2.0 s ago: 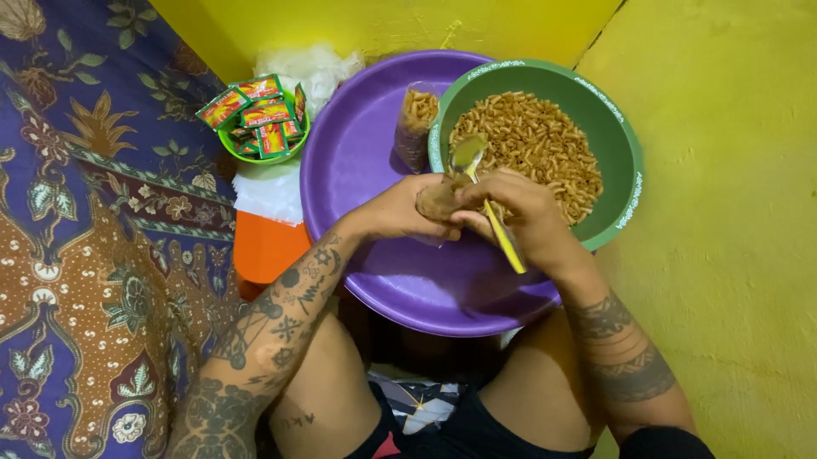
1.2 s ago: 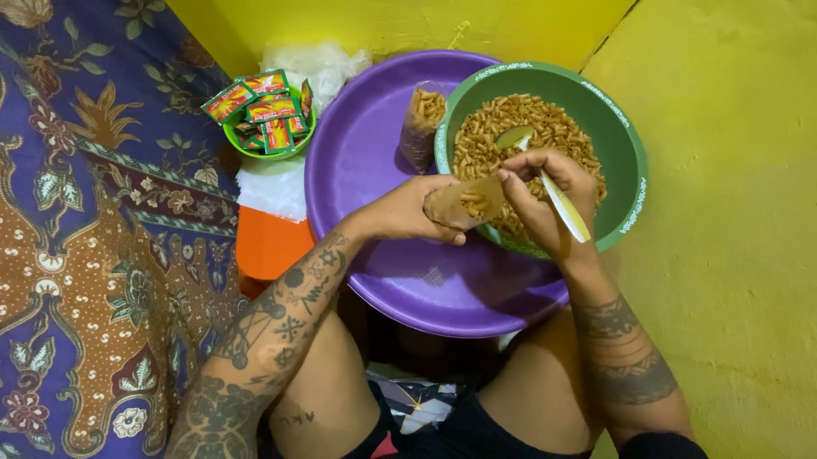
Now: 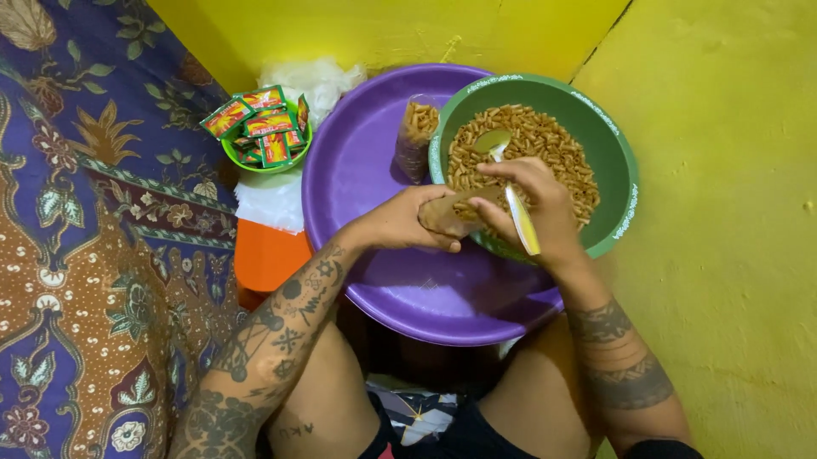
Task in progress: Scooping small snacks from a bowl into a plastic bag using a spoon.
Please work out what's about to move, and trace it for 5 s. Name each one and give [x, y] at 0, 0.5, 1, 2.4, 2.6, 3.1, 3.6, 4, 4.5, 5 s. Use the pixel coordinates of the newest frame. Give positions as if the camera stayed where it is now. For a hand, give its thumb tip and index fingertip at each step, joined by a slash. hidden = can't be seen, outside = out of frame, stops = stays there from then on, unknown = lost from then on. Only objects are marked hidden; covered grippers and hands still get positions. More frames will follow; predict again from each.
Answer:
metal spoon: [509, 193] [523, 198] [506, 219] [523, 177] [539, 167] [578, 153] [570, 169] [513, 191] [491, 221] [496, 213]
clear plastic bag of snacks: [453, 214] [452, 213] [446, 210] [441, 195] [444, 197] [447, 202] [447, 203] [445, 204] stops
left hand: [459, 254]/[465, 215] [456, 251]/[462, 216] [454, 254]/[460, 215] [449, 242]/[458, 195] [449, 247]/[460, 196] [450, 248]/[457, 207] [450, 246]/[456, 209] [451, 245]/[452, 205] stops
right hand: [477, 203]/[481, 170] [485, 206]/[490, 186] [468, 206]/[468, 209] [510, 174]/[503, 195] [531, 160]/[518, 173] [572, 135]/[547, 151] [556, 152]/[527, 169] [494, 182]/[485, 187] [461, 221]/[446, 201] [470, 209]/[462, 196]

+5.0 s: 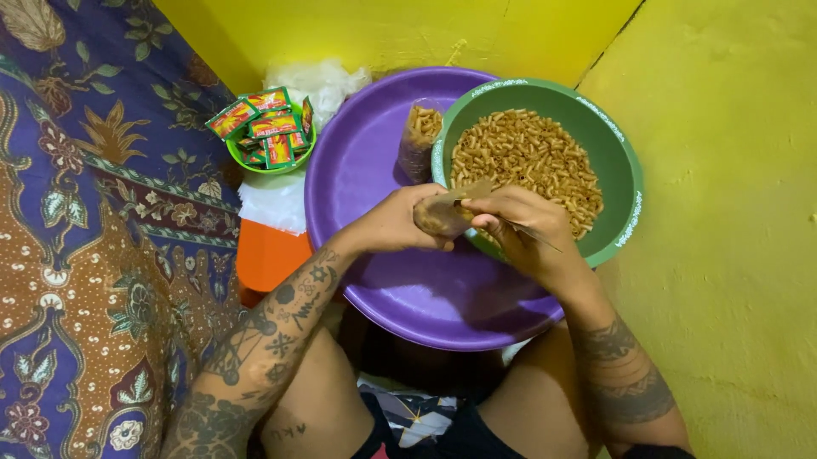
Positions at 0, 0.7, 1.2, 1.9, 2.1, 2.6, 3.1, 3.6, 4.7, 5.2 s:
metal spoon: [500, 223] [496, 218] [501, 220] [510, 216] [507, 216] [500, 220] [501, 220] [499, 222] [520, 219] [499, 214]
right hand: [474, 219]/[466, 206] [474, 213]/[467, 207] [475, 215]/[465, 211] [482, 209]/[472, 203] [480, 211]/[469, 206] [471, 215]/[460, 208] [466, 216]/[456, 209] [467, 219]/[457, 213] [479, 208]/[472, 198] [457, 242]/[474, 215]

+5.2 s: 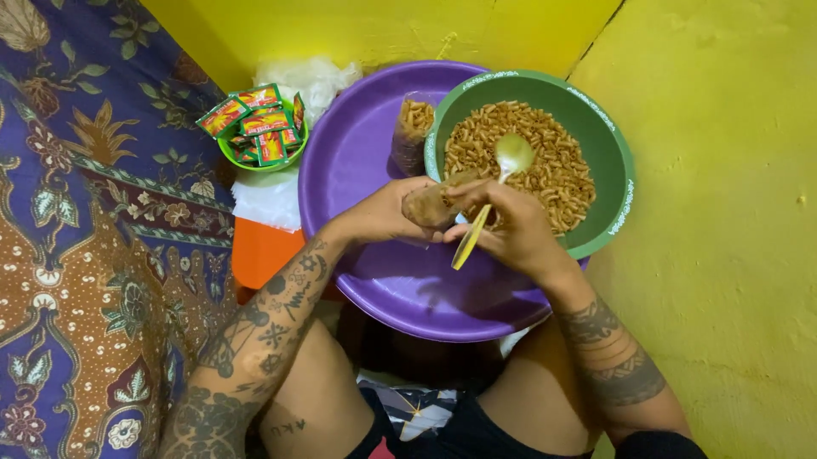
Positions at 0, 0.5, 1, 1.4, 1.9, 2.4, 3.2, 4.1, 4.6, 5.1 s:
metal spoon: [488, 207] [512, 186] [553, 147] [532, 166] [544, 158] [569, 157] [505, 198] [494, 213] [497, 210] [501, 208]
clear plastic bag of snacks: [431, 205] [437, 205] [393, 169] [399, 172] [438, 199] [441, 205] [442, 208] stops
left hand: [438, 243]/[444, 206] [436, 244]/[445, 205] [411, 217]/[419, 155] [416, 224]/[419, 171] [444, 247]/[452, 197] [446, 247]/[451, 207] [449, 251]/[449, 210] stops
right hand: [446, 236]/[462, 207] [471, 195]/[482, 182] [576, 134]/[532, 127] [524, 156]/[522, 176] [546, 145]/[522, 157] [576, 138]/[546, 160] [487, 189]/[473, 191] [463, 208]/[448, 198] [461, 203]/[447, 195] [467, 201]/[453, 193]

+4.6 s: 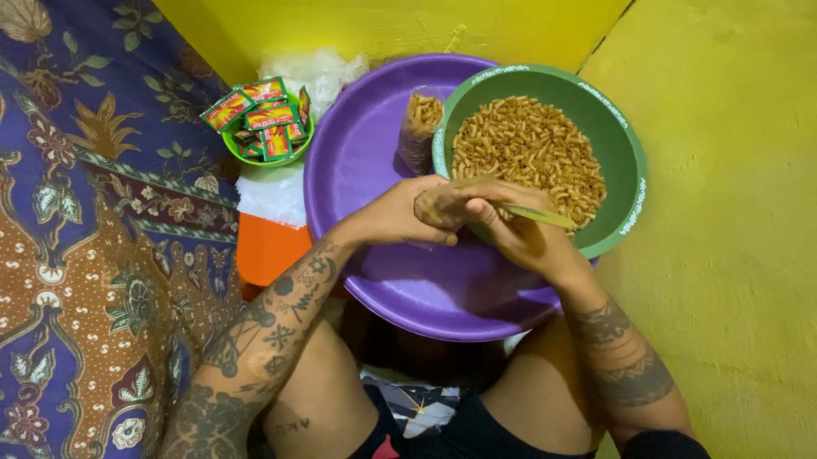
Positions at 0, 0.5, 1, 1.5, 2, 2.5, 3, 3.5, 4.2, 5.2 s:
metal spoon: [504, 208] [508, 205] [504, 209] [506, 208] [507, 205] [508, 204] [518, 201] [536, 196] [516, 190] [524, 150]
right hand: [468, 200]/[454, 192] [474, 198]/[460, 190] [469, 201]/[455, 191] [470, 195]/[456, 191] [471, 196]/[456, 190] [475, 196]/[459, 192] [482, 193]/[470, 196] [510, 189]/[493, 172] [478, 190]/[484, 168] [526, 141]/[507, 130]

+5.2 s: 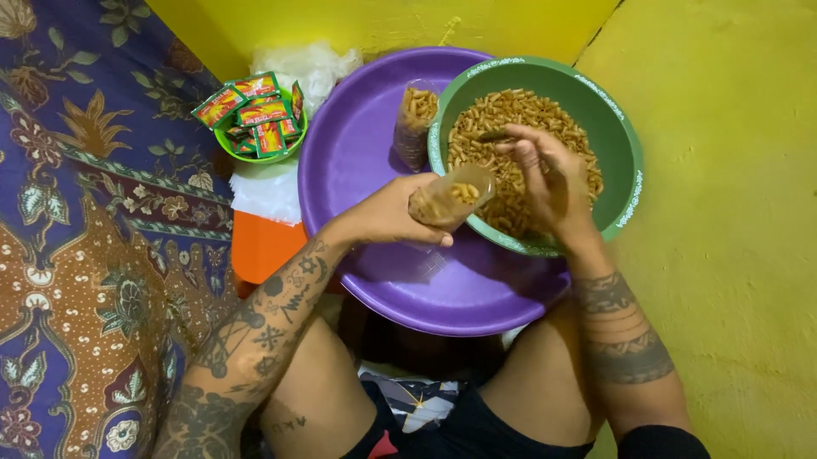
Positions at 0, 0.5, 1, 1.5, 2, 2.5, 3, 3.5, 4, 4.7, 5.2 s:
metal spoon: [521, 144] [519, 169] [537, 155] [572, 148] [515, 183] [511, 197] [497, 216] [511, 195] [510, 189] [526, 183] [520, 185]
clear plastic bag of snacks: [448, 200] [444, 192] [439, 186] [440, 189] [446, 201] [448, 205] [442, 209] [445, 204] [444, 202] [447, 208] [447, 208]
left hand: [448, 248]/[451, 207] [452, 240]/[452, 200] [450, 231]/[449, 184] [448, 232]/[449, 186] [451, 236]/[451, 186] [461, 247]/[466, 200] [452, 248]/[461, 207] stops
right hand: [523, 135]/[504, 124] [508, 169]/[507, 172] [530, 148]/[516, 159] [562, 138]/[544, 146] [491, 180]/[482, 184] [491, 196]/[478, 183] [469, 218]/[457, 208] [480, 194]/[465, 195] [477, 188]/[465, 189] [497, 175]/[480, 180] [492, 177]/[472, 182]

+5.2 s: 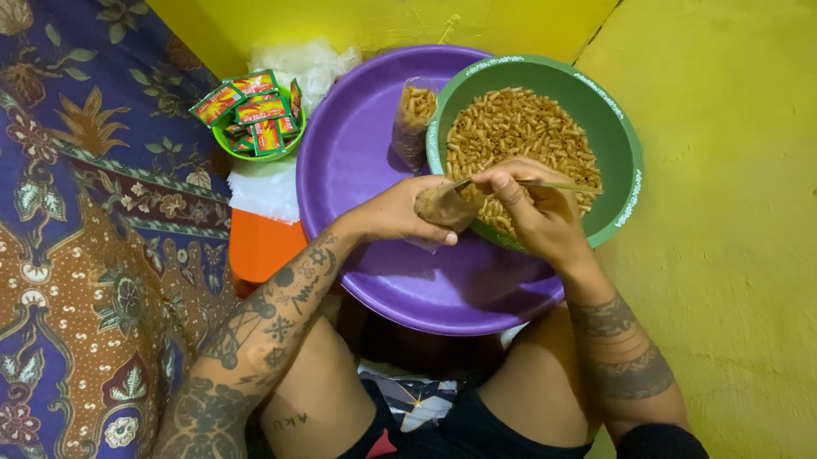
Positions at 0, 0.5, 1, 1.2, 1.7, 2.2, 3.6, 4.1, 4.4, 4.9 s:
metal spoon: [521, 182] [537, 182] [534, 185] [508, 188] [513, 191] [511, 193] [522, 201] [523, 198] [540, 189] [527, 187]
left hand: [454, 246]/[463, 203] [455, 247]/[463, 203] [455, 250]/[464, 206] [453, 246]/[462, 204] [451, 248]/[461, 203] [450, 247]/[458, 206] [457, 254]/[466, 211] [459, 251]/[463, 212] [453, 272]/[476, 210] [449, 247]/[465, 206]
right hand: [493, 173]/[473, 179] [506, 170]/[483, 175] [498, 171]/[480, 174] [482, 180]/[467, 184] [478, 186]/[467, 187] [475, 188]/[463, 192] [469, 197]/[476, 184] [465, 199]/[480, 187] [482, 177]/[498, 173] [471, 214]/[485, 175]

